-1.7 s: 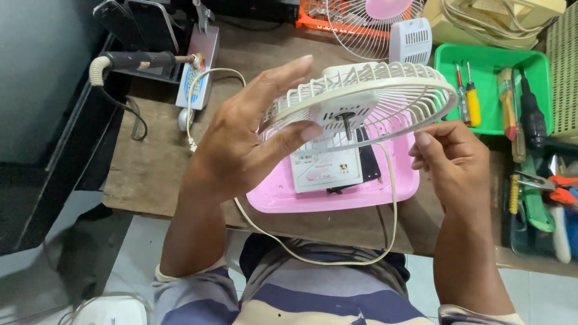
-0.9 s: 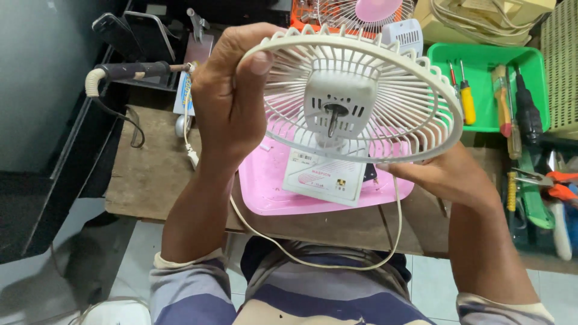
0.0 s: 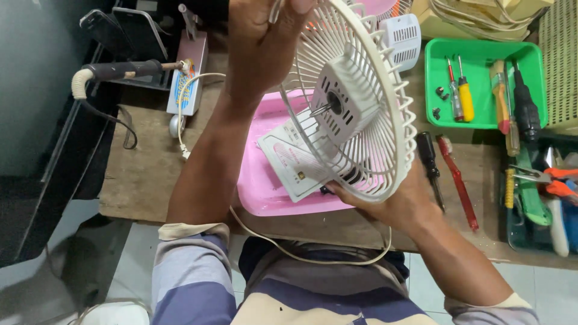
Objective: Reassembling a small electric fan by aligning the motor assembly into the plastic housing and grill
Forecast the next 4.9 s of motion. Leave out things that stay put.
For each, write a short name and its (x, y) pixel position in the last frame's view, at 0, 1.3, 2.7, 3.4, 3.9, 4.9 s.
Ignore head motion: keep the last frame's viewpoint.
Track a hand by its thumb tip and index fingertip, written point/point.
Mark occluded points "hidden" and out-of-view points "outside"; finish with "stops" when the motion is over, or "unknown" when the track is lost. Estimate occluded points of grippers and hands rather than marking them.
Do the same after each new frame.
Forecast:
white electric table fan: (343, 108) (338, 121) (334, 122) (334, 122) (336, 121) (331, 118)
left hand: outside/(299, 22) (307, 113)/(307, 92) (301, 126)/(310, 116) (297, 121)/(303, 126) (301, 125)/(303, 125) (281, 121)/(298, 120)
right hand: (333, 189)/(376, 117) (372, 153)/(365, 90) (357, 142)/(350, 89) (361, 140)/(351, 88) (363, 140)/(352, 88) (371, 128)/(361, 109)

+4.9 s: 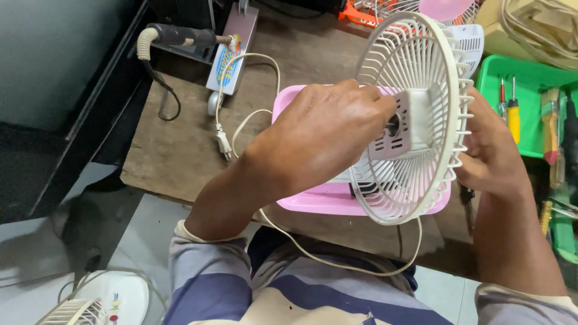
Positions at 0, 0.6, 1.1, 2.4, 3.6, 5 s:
white electric table fan: (406, 126) (412, 129) (421, 129) (416, 131) stops
left hand: (351, 120)/(371, 123) (374, 129)/(384, 126) (397, 149)/(408, 113) (381, 123)/(381, 116) (385, 127)/(395, 111) (386, 125)/(394, 113)
right hand: (441, 143)/(431, 121) (450, 148)/(437, 108) (433, 156)/(434, 100) (436, 159)/(433, 106) (434, 158)/(431, 105) (429, 158)/(428, 106)

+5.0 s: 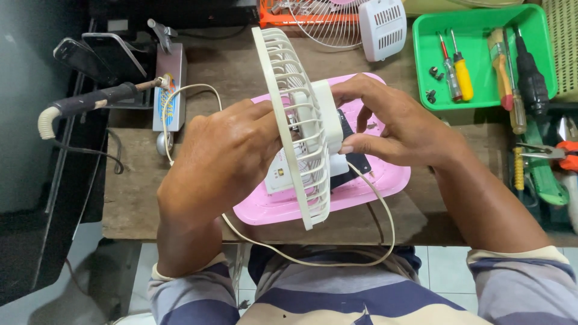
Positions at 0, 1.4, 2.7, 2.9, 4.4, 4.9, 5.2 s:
left hand: (284, 131)/(293, 116) (283, 130)/(283, 127) (286, 133)/(273, 129) (288, 132)/(276, 127) (292, 139)/(295, 122) (293, 140)/(300, 121) (282, 141)/(273, 132)
right hand: (339, 148)/(323, 98) (340, 148)/(324, 97) (347, 121)/(343, 112) (345, 121)/(342, 114) (349, 120)/(343, 114) (345, 119)/(341, 113) (348, 116)/(343, 107)

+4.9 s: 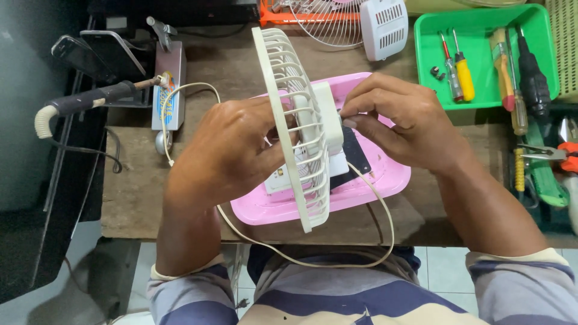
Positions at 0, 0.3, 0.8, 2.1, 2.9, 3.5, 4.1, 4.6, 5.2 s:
white electric table fan: (311, 129) (312, 128) (313, 127) (330, 92) (332, 108) (310, 125) (319, 116) (313, 120) (326, 112)
left hand: (293, 141)/(300, 122) (282, 142)/(272, 133) (281, 104)/(271, 33) (249, 105)/(246, 93) (267, 140)/(260, 119) (238, 170)/(265, 55) (272, 132)/(301, 74) (227, 163)/(295, 66) (238, 162)/(295, 78)
right hand: (345, 120)/(342, 114) (349, 117)/(344, 108) (348, 233)/(364, 106) (433, 121)/(440, 118) (415, 104)/(402, 96) (473, 107)/(415, 21) (432, 89)/(392, 43) (353, 139)/(372, 148) (334, 134)/(361, 152)

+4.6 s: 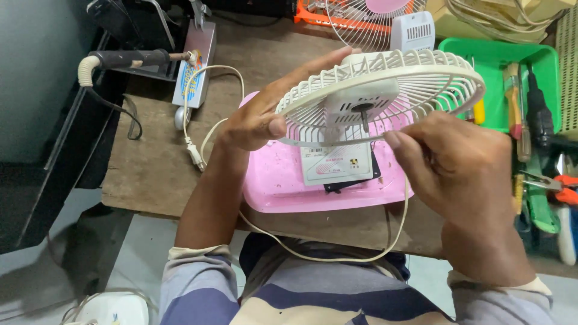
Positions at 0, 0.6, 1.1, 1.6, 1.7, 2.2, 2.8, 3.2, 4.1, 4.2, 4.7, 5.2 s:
white electric table fan: (363, 105) (364, 104) (366, 103) (365, 102) (366, 100) (366, 101) (358, 104) (361, 107) (344, 112) (344, 112) (354, 96) (350, 80)
left hand: (281, 130)/(347, 54) (284, 134)/(341, 67) (281, 136)/(341, 67) (283, 143)/(338, 68) (288, 148)/(338, 69) (317, 176)/(340, 79) (322, 187)/(325, 89) (310, 172)/(329, 87) (302, 147)/(295, 112) (296, 143)/(294, 113) (289, 104)/(287, 82) (296, 52)/(293, 31)
right hand: (387, 133)/(402, 145) (362, 129)/(385, 150) (358, 127)/(382, 148) (356, 125)/(377, 144) (361, 124)/(378, 142) (374, 127)/(382, 141) (369, 125)/(373, 133) (364, 134)/(372, 135) (416, 98)/(407, 71) (419, 89)/(416, 84) (443, 83)/(443, 71) (423, 126)/(442, 89)

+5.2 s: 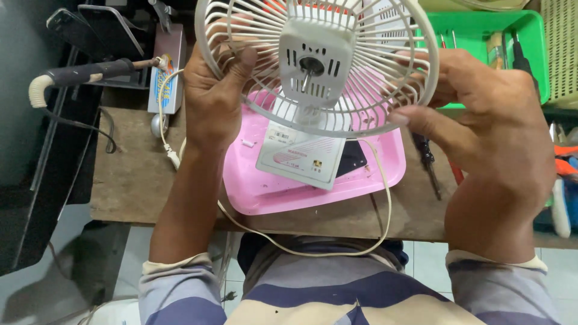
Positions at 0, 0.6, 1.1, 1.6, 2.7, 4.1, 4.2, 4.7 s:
white electric table fan: (313, 74) (301, 97) (289, 100) (258, 92) (289, 80) (260, 65) stops
cream power cord with plug: (303, 254) (303, 254) (303, 254) (303, 254) (303, 254) (318, 258) (317, 258) (327, 251)
left hand: (253, 50)/(249, 28) (220, 13)/(246, 28) (262, 28)/(258, 35) (263, 76)/(254, 61) (292, 185)/(286, 105) (233, 84)/(246, 69) (231, 81)/(242, 66) (239, 81)/(246, 66)
right hand: (394, 114)/(410, 73) (345, 202)/(363, 125) (368, 99)/(364, 78) (339, 144)/(320, 80) (318, 121)/(321, 100) (376, 168)/(370, 149) (375, 175)/(365, 157) (384, 156)/(368, 141)

